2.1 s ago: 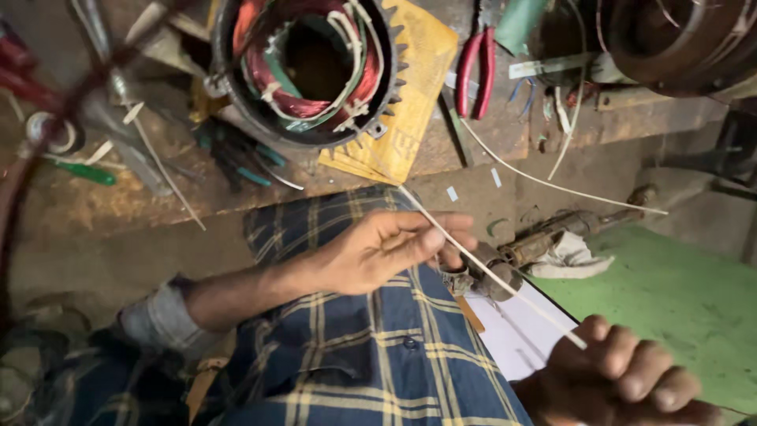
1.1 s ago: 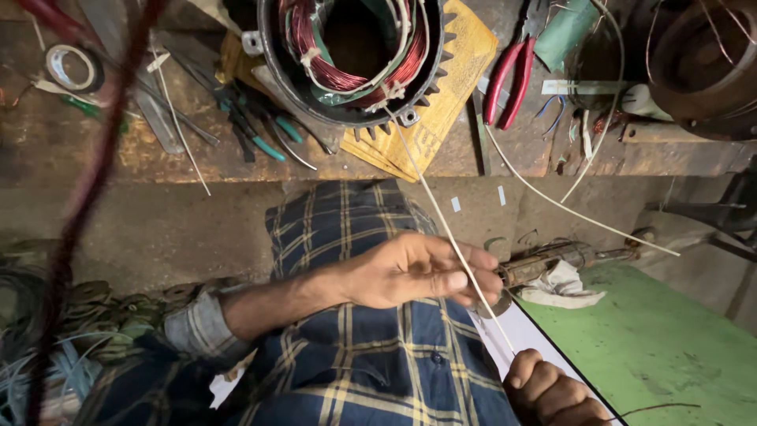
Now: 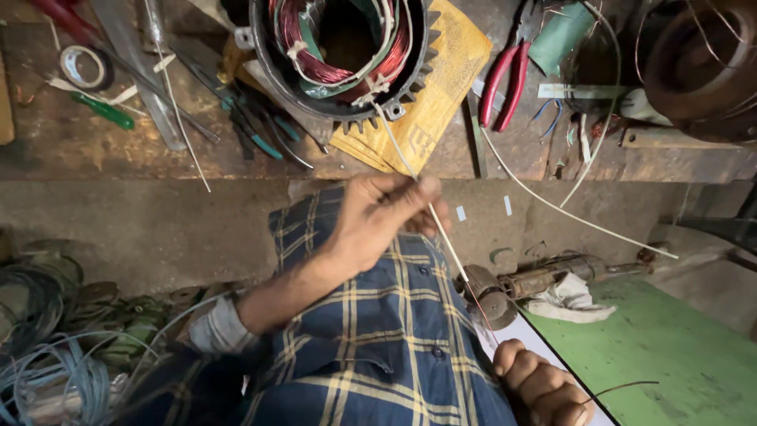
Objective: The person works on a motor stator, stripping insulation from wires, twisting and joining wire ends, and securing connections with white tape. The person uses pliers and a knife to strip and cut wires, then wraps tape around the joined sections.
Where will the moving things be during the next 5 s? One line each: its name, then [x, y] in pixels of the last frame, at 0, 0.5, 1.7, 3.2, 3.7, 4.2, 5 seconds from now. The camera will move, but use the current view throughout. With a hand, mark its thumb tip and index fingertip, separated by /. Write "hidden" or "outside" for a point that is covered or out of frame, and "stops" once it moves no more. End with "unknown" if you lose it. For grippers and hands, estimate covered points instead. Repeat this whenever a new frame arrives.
white insulating sleeve: [423, 195] [443, 196] [484, 161] [454, 149] [445, 157] [402, 150] [442, 197]
left hand: [427, 188]/[440, 203] [406, 156]/[436, 150] [406, 110]/[431, 106] [403, 111]/[421, 107] [409, 183]/[426, 174] [476, 240]/[491, 230] [421, 183]/[444, 182]
right hand: [587, 401]/[542, 417] [609, 364]/[595, 387] outside outside/[720, 403] outside/[686, 390] outside/[670, 413] outside

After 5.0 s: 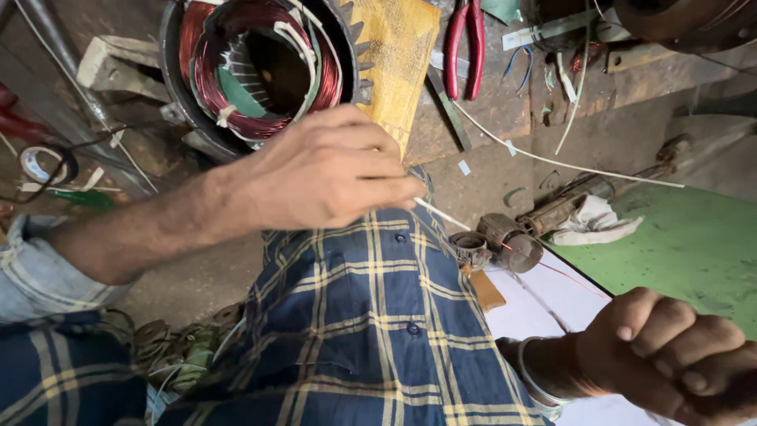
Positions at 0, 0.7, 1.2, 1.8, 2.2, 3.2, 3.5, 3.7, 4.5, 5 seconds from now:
white insulating sleeve: [420, 204] [398, 190] [397, 189] [388, 187] [384, 194] [380, 197] [384, 203] [384, 203] [382, 209] [396, 219]
left hand: [395, 195]/[418, 188] [440, 227]/[466, 214] [439, 228]/[458, 210] [437, 247]/[460, 234] [440, 254]/[461, 235] [450, 254]/[456, 231] [417, 245]/[424, 230] [421, 248]/[428, 234] [414, 250]/[419, 233] [378, 212]/[393, 207]
right hand: [733, 412]/[693, 375] [633, 350]/[607, 286] [509, 269]/[525, 257] [483, 247]/[488, 248] [478, 249]/[485, 247] [470, 250]/[477, 254] [471, 250]/[476, 255] [470, 250]/[475, 254] [470, 251]/[475, 257] [463, 258]/[472, 252]

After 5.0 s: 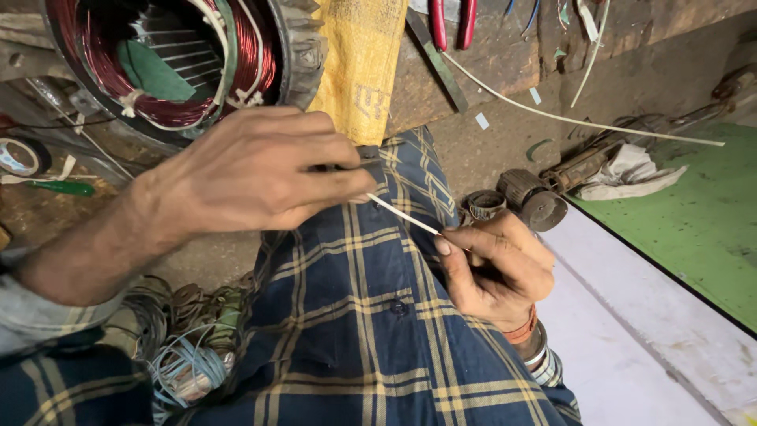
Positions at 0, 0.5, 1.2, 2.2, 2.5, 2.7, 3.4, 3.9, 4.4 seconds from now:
white insulating sleeve: [369, 195] [348, 173] [338, 169] [347, 176] [357, 181] [350, 175] [354, 183] stops
left hand: [349, 188]/[366, 182] [329, 166]/[332, 155] [303, 152]/[320, 143] [306, 155]/[319, 149] [400, 232]/[410, 203] [410, 233]/[431, 226] [397, 228]/[410, 218] [407, 235]/[417, 227] [421, 237]/[429, 229]
right hand: [445, 236]/[454, 229] [451, 237]/[463, 229] [453, 243]/[466, 237] [465, 248]/[477, 241] [462, 244]/[475, 238] [455, 241]/[470, 234] [452, 244]/[465, 239] [449, 243]/[457, 238] [451, 238]/[457, 231]

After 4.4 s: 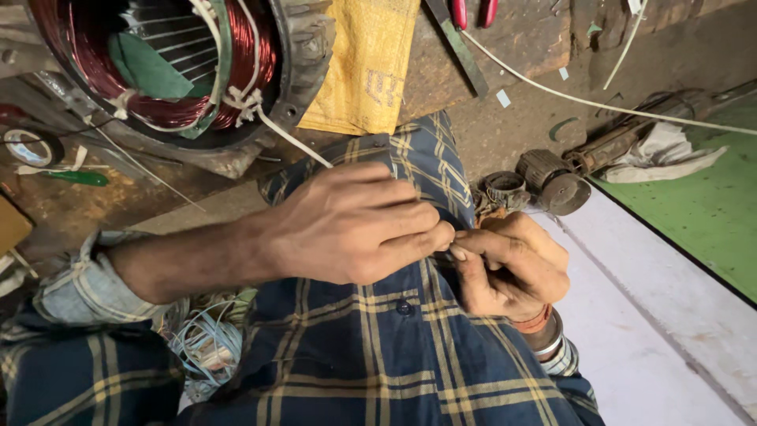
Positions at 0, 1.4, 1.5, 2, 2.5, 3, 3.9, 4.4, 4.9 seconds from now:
motor stator with copper windings: [172, 62] [172, 62] [172, 62] [172, 62] [172, 62] outside [205, 9] outside outside
white insulating sleeve: [352, 183] [357, 193] [359, 194] [387, 166] outside stops
left hand: [429, 235]/[437, 227] [403, 226]/[410, 207] [372, 210]/[394, 200] [405, 200]/[433, 170] [19, 36]/outside [146, 84]/[101, 19] [255, 114]/[183, 67] unknown
right hand: [461, 237]/[467, 230] [456, 236]/[467, 236] [455, 235]/[466, 236] [460, 216]/[473, 221] [426, 273]/[432, 263] [273, 130]/outside [346, 93]/outside [407, 60]/[409, 12] [411, 52]/[411, 4]

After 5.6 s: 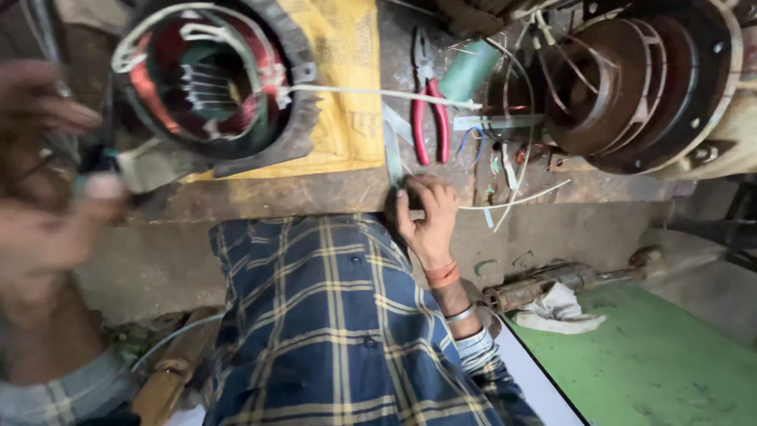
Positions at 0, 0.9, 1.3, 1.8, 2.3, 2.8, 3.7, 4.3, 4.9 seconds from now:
motor stator with copper windings: [211, 83] [211, 83] [211, 83] [211, 83] [211, 83] [211, 83] [211, 83] [199, 39] [225, 47]
white insulating sleeve: outside outside outside outside outside outside outside outside [418, 195]
long curved white sleeve: [515, 202] [488, 200] [451, 229] [443, 177] [436, 133] [459, 154] stops
teal-handled long-nose pliers: [101, 154] [118, 150] stops
left hand: [129, 161]/[118, 135] [174, 144]/[119, 124] [334, 272]/[349, 241] [421, 232]/[443, 167] [78, 115]/[63, 112] [53, 85]/[34, 66] outside [90, 135]/[67, 99] [294, 273]/[311, 288]
right hand: [401, 191]/[407, 179] [509, 232]/[530, 217] [398, 146]/[420, 144] [490, 121]/[493, 91] [444, 159]/[451, 132] [289, 231]/[278, 233] [417, 223]/[408, 194] outside [425, 264]/[432, 256]

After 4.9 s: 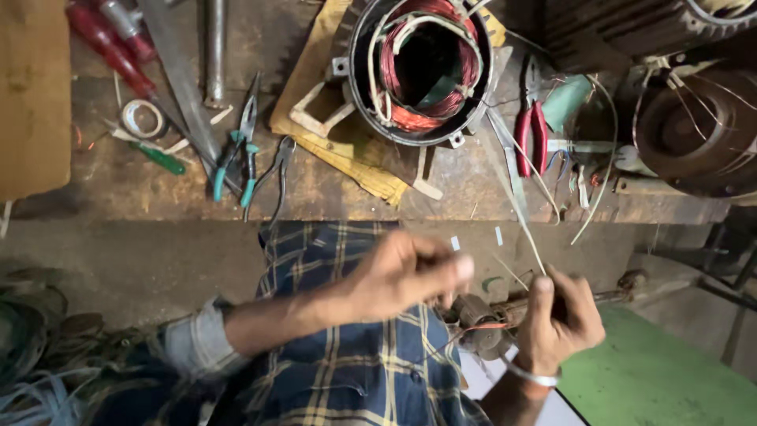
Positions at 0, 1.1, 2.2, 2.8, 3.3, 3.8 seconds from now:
white insulating sleeve: [518, 213] [501, 201] [459, 205] [456, 211] [471, 232] [470, 210]
left hand: [459, 278]/[461, 294] [411, 205]/[421, 191] [409, 181]/[419, 161] [407, 182]/[418, 164] [398, 177]/[412, 160] [399, 167]/[411, 153]
right hand: [547, 277]/[550, 270] [594, 284]/[597, 269] [527, 264]/[536, 258] [528, 263]/[538, 250] [517, 278]/[538, 244] [419, 216]/[441, 190]

